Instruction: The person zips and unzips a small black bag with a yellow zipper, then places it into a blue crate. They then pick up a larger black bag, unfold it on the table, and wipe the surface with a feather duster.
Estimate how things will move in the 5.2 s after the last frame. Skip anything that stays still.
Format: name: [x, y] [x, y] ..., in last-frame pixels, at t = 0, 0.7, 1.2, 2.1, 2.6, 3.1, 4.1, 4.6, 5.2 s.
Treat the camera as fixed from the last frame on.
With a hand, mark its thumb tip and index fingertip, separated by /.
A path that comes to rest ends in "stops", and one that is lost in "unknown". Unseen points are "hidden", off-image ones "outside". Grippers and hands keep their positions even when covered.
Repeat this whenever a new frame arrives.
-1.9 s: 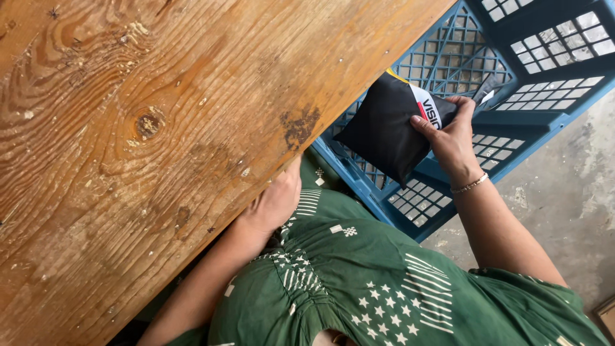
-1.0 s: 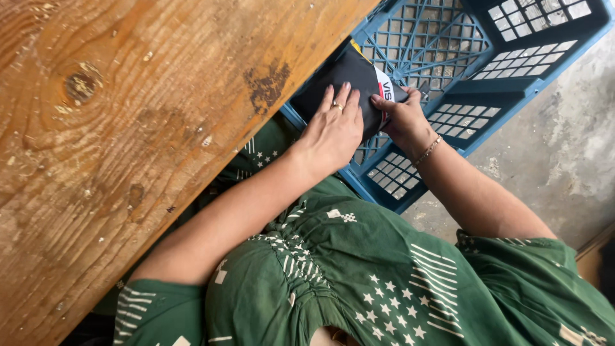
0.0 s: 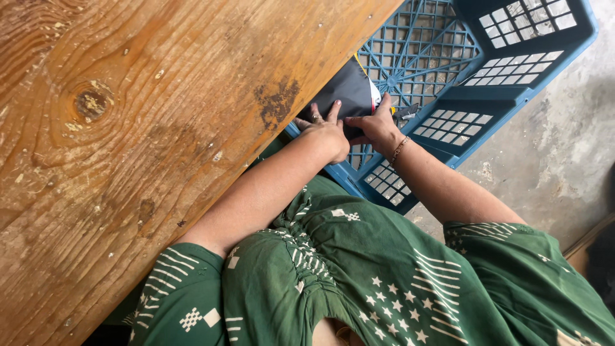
small black pouch with yellow zipper: [346, 94] [353, 108] [353, 89] hidden hidden hidden hidden hidden hidden
left hand: [331, 146]/[339, 123] [341, 143]/[345, 123] [346, 123]/[356, 104] [259, 224]/[265, 209] outside outside outside outside outside
right hand: [343, 118]/[386, 94] [346, 149]/[359, 107] [344, 131]/[352, 95] [325, 225]/[321, 215] [317, 191]/[322, 171] [60, 217]/[51, 192] outside outside outside

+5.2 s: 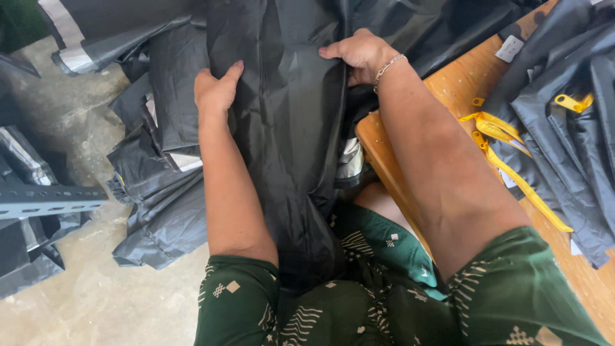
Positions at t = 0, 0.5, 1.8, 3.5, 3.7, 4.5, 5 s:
large black nylon bag with yellow patch: [283, 111] [287, 109] [394, 129] [459, 201] [461, 208] [449, 220] [443, 219]
left hand: [241, 62]/[216, 73] [257, 93]/[227, 87] [348, 130]/[355, 132] unknown
right hand: [317, 53]/[336, 45] [321, 86]/[334, 43] [383, 167]/[423, 143] [481, 280]/[548, 282] [447, 315]/[510, 295] [552, 212]/[558, 233] unknown

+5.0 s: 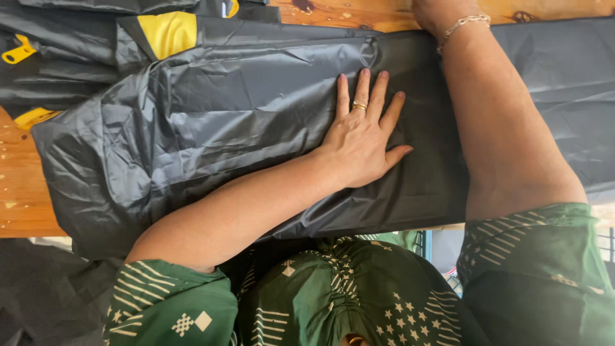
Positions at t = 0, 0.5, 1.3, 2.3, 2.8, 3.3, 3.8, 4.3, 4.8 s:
large black nylon bag with yellow patch: [346, 135] [346, 135] [346, 135] [326, 135] [324, 132] [340, 131] stops
feather duster with blue handle: hidden [502, 46] [405, 117] [422, 128] [393, 168] [400, 125] [377, 141] [388, 109] [386, 163]
left hand: [411, 148]/[401, 93] [407, 141]/[396, 88] [356, 113]/[304, 34] [291, 70]/[265, 83] [313, 77]/[298, 82] [350, 100]/[309, 59] [367, 207]/[352, 161] [361, 201]/[349, 165] [351, 220]/[349, 226]

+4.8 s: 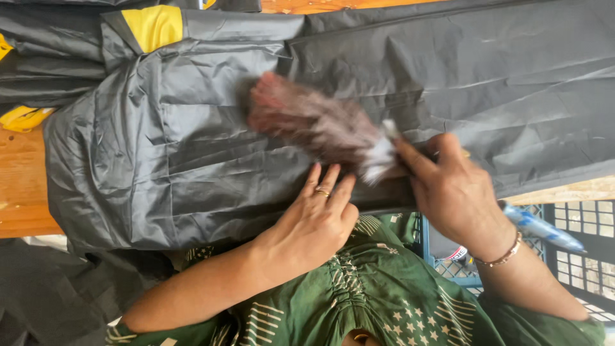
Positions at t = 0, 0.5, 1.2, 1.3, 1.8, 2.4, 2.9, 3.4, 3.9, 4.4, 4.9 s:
large black nylon bag with yellow patch: [336, 120] [336, 120] [336, 120] [336, 120] [336, 120] [325, 114] [331, 114] [321, 122] [323, 118] [328, 120] [329, 120]
feather duster with blue handle: [382, 156] [448, 116] [454, 104] [408, 123] [384, 63] [374, 11] [374, 57] [359, 193] [396, 131] [386, 95] [404, 59]
left hand: [343, 212]/[340, 218] [335, 222]/[306, 187] [335, 175]/[306, 128] [335, 174]/[304, 123] [363, 184]/[336, 127] [376, 181]/[355, 124] [380, 186]/[360, 126] [352, 172]/[345, 161] [333, 147]/[344, 127] [334, 163]/[363, 125] [338, 162]/[365, 123]
right hand: [412, 175]/[397, 138] [467, 153]/[459, 122] [480, 133]/[468, 103] [440, 156]/[420, 125] [391, 85]/[420, 74] [385, 34]/[403, 27] [394, 79]/[405, 62] [392, 205]/[380, 179] [404, 168]/[395, 152] [404, 118]/[394, 92] [406, 75]/[404, 61]

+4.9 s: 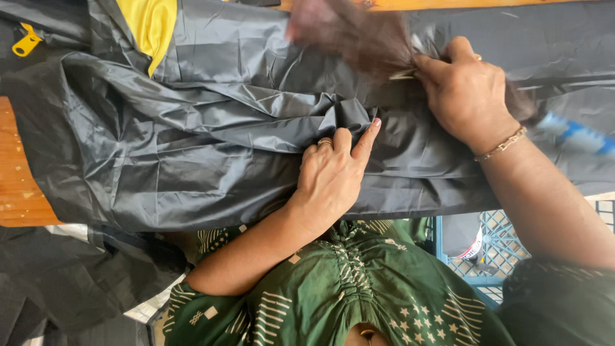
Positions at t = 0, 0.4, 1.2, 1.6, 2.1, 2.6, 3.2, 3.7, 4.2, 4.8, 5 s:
large black nylon bag with yellow patch: [341, 117] [343, 117] [329, 115] [325, 115] [333, 113] [351, 108] [345, 115] [344, 114] [341, 118] [340, 125] [345, 132]
feather duster with blue handle: [418, 58] [377, 91] [515, 93] [520, 80] [521, 94] [506, 102] [469, 117] [392, 142] [487, 95] [395, 22] [400, 22]
left hand: [349, 159]/[377, 121] [350, 160]/[376, 122] [328, 150]/[355, 107] [325, 164]/[305, 155] [334, 158]/[329, 122] [330, 105]/[313, 53] [275, 39]/[280, 44] [290, 24]/[283, 10] [329, 48]/[311, 36] [310, 72]/[289, 39] [300, 69]/[298, 50]
right hand: [419, 74]/[418, 60] [383, 114]/[372, 99] [520, 126]/[511, 91] [523, 113]/[519, 90] [524, 125]/[521, 103] [522, 131]/[514, 105] [482, 143]/[486, 118] [418, 168]/[400, 140] [491, 125]/[509, 94] [409, 47]/[415, 39] [410, 49]/[413, 30]

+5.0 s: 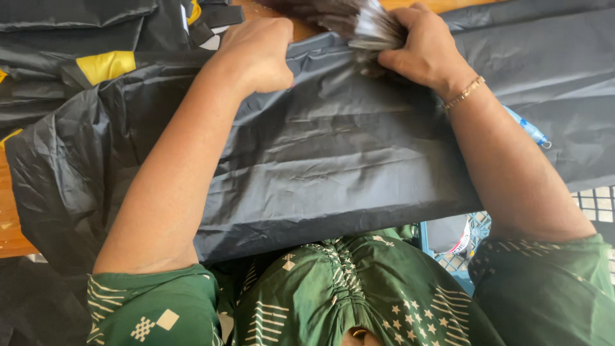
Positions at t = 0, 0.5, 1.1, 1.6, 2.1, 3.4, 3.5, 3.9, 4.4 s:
large black nylon bag with yellow patch: [327, 139] [321, 128] [340, 87] [334, 87] stops
feather duster with blue handle: [375, 29] [420, 15] [373, 21] [475, 46] [402, 72] [333, 128] [344, 76] [321, 42] [281, 67]
left hand: [279, 79]/[276, 60] [296, 57]/[319, 41] [306, 34]/[308, 23] [306, 49]/[292, 16] outside/[273, 20] [355, 144]/[342, 122] [353, 142]/[324, 122] [360, 142]/[335, 98] [360, 149]/[342, 126]
right hand: [386, 55]/[388, 36] [429, 36]/[444, 26] [377, 38]/[390, 4] [486, 75]/[482, 58] [418, 98]/[408, 70] [365, 124]/[329, 101] [368, 88]/[342, 65] [337, 64]/[314, 37] [298, 87]/[281, 54]

